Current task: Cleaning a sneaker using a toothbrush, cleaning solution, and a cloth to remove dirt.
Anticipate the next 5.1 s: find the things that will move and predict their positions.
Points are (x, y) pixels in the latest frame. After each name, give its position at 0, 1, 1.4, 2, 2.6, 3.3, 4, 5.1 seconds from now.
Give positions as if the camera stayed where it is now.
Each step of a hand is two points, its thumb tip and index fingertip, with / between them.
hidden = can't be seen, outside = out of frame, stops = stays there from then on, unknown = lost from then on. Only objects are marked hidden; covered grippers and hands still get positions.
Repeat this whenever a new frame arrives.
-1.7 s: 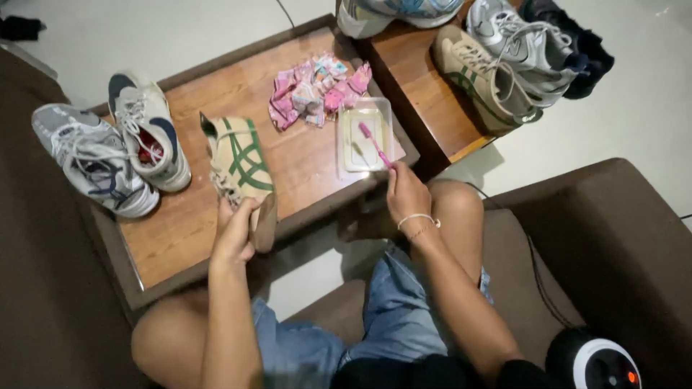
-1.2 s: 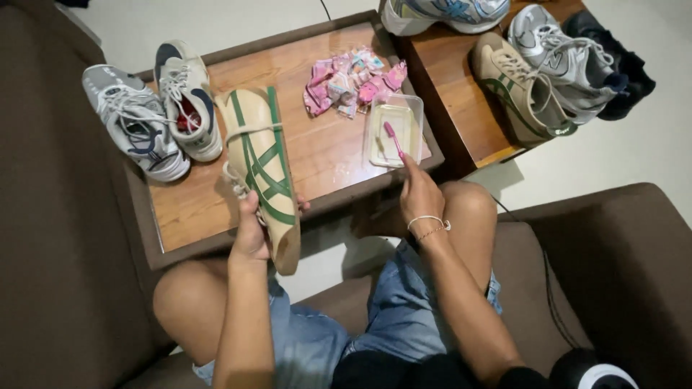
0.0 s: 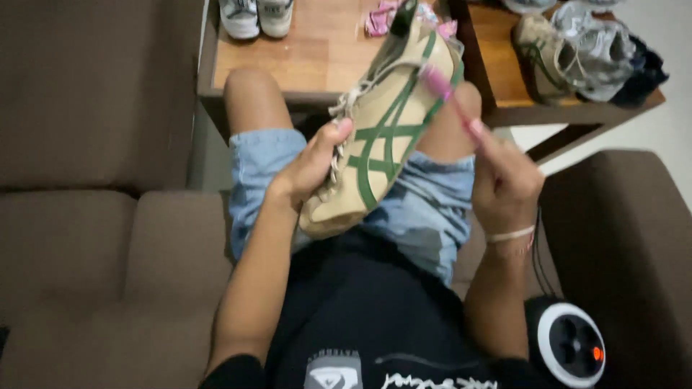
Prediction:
beige sneaker with green stripes: (384, 130) (377, 195) (379, 191) (366, 191) (381, 187) (370, 184) (374, 189) (369, 185)
pink toothbrush: (458, 108) (416, 169) (412, 195) (423, 194) (409, 195) (416, 215) (425, 185) (408, 211)
left hand: (363, 125)/(382, 121) (344, 189)/(369, 187) (353, 190)/(371, 183) (342, 188)/(367, 180) (353, 199)/(367, 179) (342, 171)/(368, 186) (340, 190)/(368, 190) (335, 183)/(364, 175)
right hand: (486, 146)/(470, 123) (440, 188)/(424, 176) (433, 211)/(417, 198) (443, 214)/(432, 200) (428, 215)/(419, 201) (442, 227)/(432, 217) (448, 209)/(438, 194) (429, 224)/(415, 210)

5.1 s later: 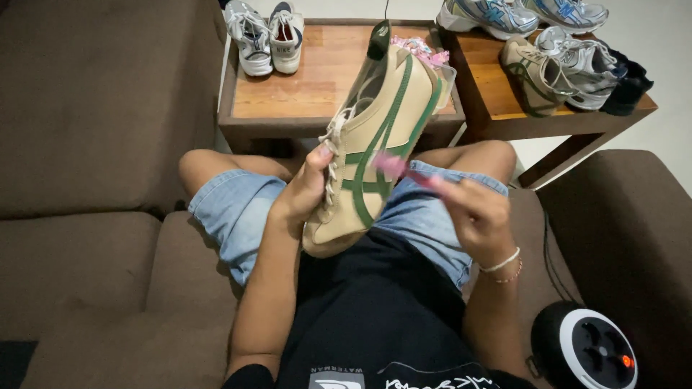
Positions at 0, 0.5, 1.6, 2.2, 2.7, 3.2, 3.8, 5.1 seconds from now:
beige sneaker with green stripes: (376, 146) (377, 146) (362, 136) (357, 134) (356, 133) (363, 135) (377, 142) (368, 147)
pink toothbrush: (419, 178) (415, 186) (391, 210) (391, 213) (394, 212) (413, 186) (412, 182) (431, 146)
left hand: (336, 142)/(370, 135) (347, 156)/(372, 127) (337, 137)/(362, 129) (337, 130)/(362, 126) (323, 120)/(340, 133) (337, 136)/(346, 121) (354, 150)/(363, 120) (337, 146)/(359, 125)
right hand: (442, 194)/(428, 178) (445, 200)/(433, 189) (428, 215)/(409, 206) (428, 215)/(410, 210) (433, 215)/(413, 208) (439, 201)/(425, 188) (439, 194)/(425, 182) (446, 172)/(437, 153)

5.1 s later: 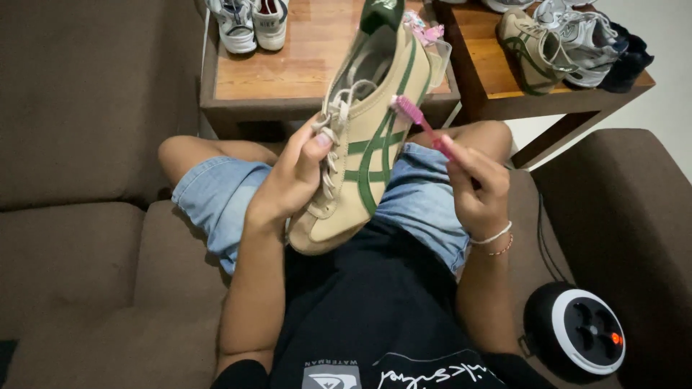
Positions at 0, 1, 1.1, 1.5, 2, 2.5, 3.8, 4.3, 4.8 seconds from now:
beige sneaker with green stripes: (362, 132) (322, 100) (318, 95) (313, 90) (328, 142) (390, 115) (361, 137) (360, 137) (362, 126)
pink toothbrush: (429, 130) (442, 140) (432, 135) (422, 109) (422, 110) (498, 61) (439, 123) (404, 155) (404, 164)
left hand: (328, 131)/(352, 108) (296, 93)/(316, 91) (299, 95)/(293, 82) (333, 116)/(286, 106) (326, 155)/(322, 85) (342, 129)/(328, 95) (353, 145)/(353, 104) (338, 146)/(345, 99) (347, 141)/(341, 94)
right hand: (445, 157)/(436, 137) (430, 195)/(440, 144) (393, 235)/(411, 151) (395, 152)/(401, 136) (419, 148)/(398, 137) (511, 122)/(475, 81) (458, 152)/(450, 131) (442, 171)/(425, 160) (427, 180)/(414, 171)

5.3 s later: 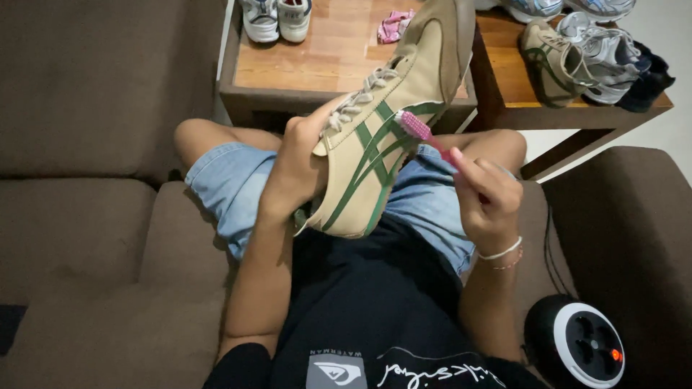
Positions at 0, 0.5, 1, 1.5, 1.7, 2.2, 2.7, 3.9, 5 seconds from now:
pink toothbrush: (437, 145) (426, 160) (404, 189) (401, 191) (428, 157) (450, 137) (434, 151) (431, 159) (435, 143)
left hand: (367, 134)/(369, 93) (367, 139)/(366, 94) (373, 136)/(375, 93) (371, 143)/(371, 94) (371, 139)/(370, 92) (374, 144)/(371, 95) (373, 142)/(371, 92) (372, 136)/(375, 106) (370, 143)/(366, 91)
right hand: (460, 169)/(449, 151) (452, 179)/(438, 161) (442, 196)/(425, 188) (440, 200)/(426, 190) (451, 179)/(439, 169) (470, 168)/(463, 149) (457, 172)/(444, 154) (455, 179)/(443, 161) (456, 171)/(446, 150)

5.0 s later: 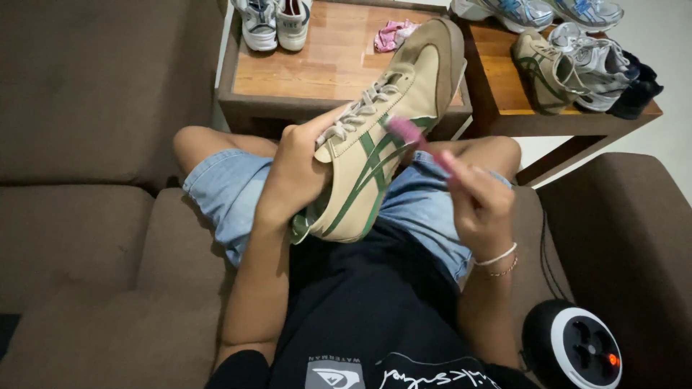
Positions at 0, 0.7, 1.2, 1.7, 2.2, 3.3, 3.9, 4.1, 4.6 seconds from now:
beige sneaker with green stripes: (378, 135) (379, 140) (380, 141) (380, 138) (375, 134) (373, 130) (372, 132) (369, 128) (355, 99)
pink toothbrush: (430, 149) (411, 172) (449, 141) (444, 156) (413, 188) (397, 187) (413, 153) (384, 200) (399, 135)
left hand: (367, 149)/(363, 100) (363, 147)/(364, 101) (362, 145)/(365, 102) (370, 147)/(366, 103) (368, 141)/(367, 109) (369, 139)/(363, 98) (364, 138)/(357, 95) (360, 134)/(353, 96) (351, 97)/(339, 76)
right hand: (451, 177)/(441, 156) (432, 193)/(420, 172) (466, 172)/(455, 150) (461, 179)/(454, 159) (438, 197)/(425, 182) (425, 196)/(411, 186) (439, 177)/(427, 154) (419, 205)/(401, 194) (418, 170)/(404, 154)

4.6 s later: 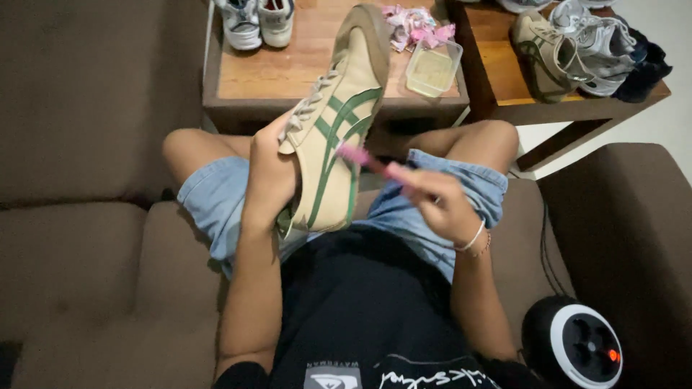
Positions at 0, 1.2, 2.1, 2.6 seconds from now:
beige sneaker with green stripes: (335, 124) (317, 66) (326, 63) (324, 54)
pink toothbrush: (381, 168) (368, 36) stops
pink patterned cloth: (414, 28) (387, 9) (341, 16) (312, 28)
left hand: (330, 124)/(318, 99) (308, 70)/(302, 57) (334, 83)/(306, 65) (353, 88)/(303, 72)
right hand: (406, 190)/(391, 175) (375, 14)/outside (356, 44)/(341, 28) (322, 56)/(308, 63)

